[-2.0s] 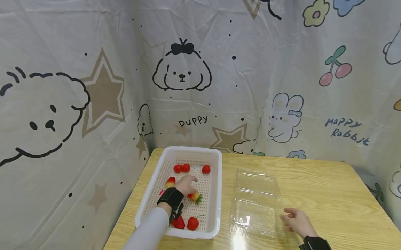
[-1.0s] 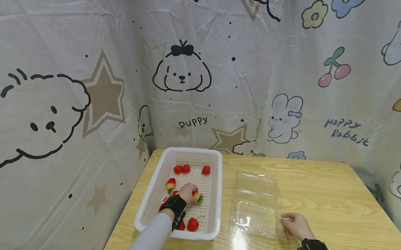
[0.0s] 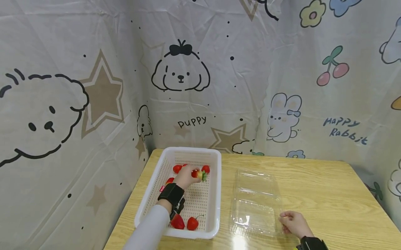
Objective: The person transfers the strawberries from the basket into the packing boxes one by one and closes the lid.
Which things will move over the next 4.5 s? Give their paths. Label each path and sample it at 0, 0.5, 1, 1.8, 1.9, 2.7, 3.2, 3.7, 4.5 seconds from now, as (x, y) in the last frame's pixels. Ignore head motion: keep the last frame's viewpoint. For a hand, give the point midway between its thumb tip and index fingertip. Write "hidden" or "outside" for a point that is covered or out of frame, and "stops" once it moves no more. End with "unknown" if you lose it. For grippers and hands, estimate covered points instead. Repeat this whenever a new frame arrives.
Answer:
red-yellow strawberry with green leaves: (199, 174) (221, 171) (248, 179) (264, 202) (264, 204) (263, 214) (263, 214) (263, 215) (259, 212)
left hand: (197, 173) (219, 169) (244, 177) (256, 200) (256, 202) (253, 209) (254, 209) (255, 208) (252, 158)

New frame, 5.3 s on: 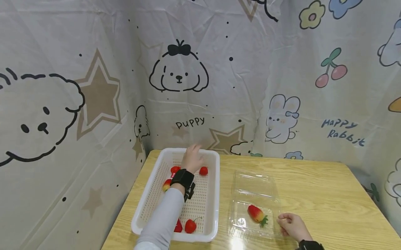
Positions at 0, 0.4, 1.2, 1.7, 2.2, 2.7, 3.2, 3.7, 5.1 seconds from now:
small round red strawberry: hidden hidden (185, 170) (185, 174) (187, 169) (204, 156) (236, 161) (262, 185) hidden
left hand: (198, 150) (187, 160) (183, 169) (184, 172) (186, 168) (203, 156) (233, 160) (258, 183) (246, 204)

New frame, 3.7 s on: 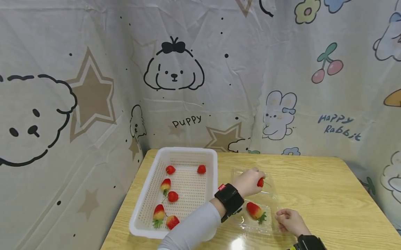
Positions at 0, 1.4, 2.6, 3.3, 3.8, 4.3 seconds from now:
small round red strawberry: (260, 183) hidden (243, 204) stops
left hand: (256, 180) (244, 201) unknown

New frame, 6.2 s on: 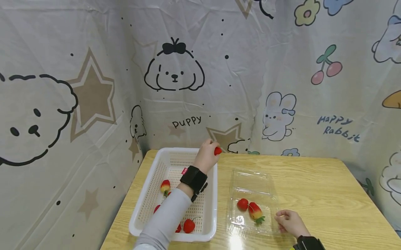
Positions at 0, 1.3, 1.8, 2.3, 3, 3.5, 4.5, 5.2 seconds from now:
red-yellow strawberry with green leaves: (256, 212) hidden (253, 204) (252, 202) (257, 209) stops
small round red strawberry: (217, 151) (268, 210) (265, 219) (262, 221) (261, 222) (258, 221) stops
left hand: (214, 150) (261, 207) (258, 216) (257, 217) (256, 217) (258, 197) (191, 164) (172, 193)

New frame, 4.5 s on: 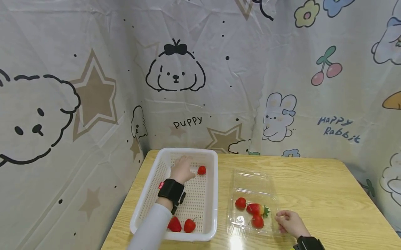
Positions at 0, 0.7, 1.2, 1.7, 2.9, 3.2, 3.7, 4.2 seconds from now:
round red strawberry: hidden (176, 197) (177, 199) (179, 193) (240, 165) (258, 183) (269, 214) (268, 222)
left hand: (191, 164) (172, 193) (172, 196) (176, 190) (236, 164) (253, 181) (263, 211) (262, 218)

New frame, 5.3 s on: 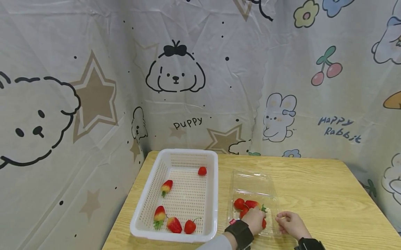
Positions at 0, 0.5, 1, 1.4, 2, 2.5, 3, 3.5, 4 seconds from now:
red-yellow strawberry with green leaves: (167, 187) (167, 187) (167, 187) (169, 185) (171, 184) (172, 183) (174, 180) (195, 156) (230, 158)
left hand: (257, 218) (258, 197) (215, 152) (183, 159) (169, 180) (170, 182) (173, 178) (194, 154) (227, 156)

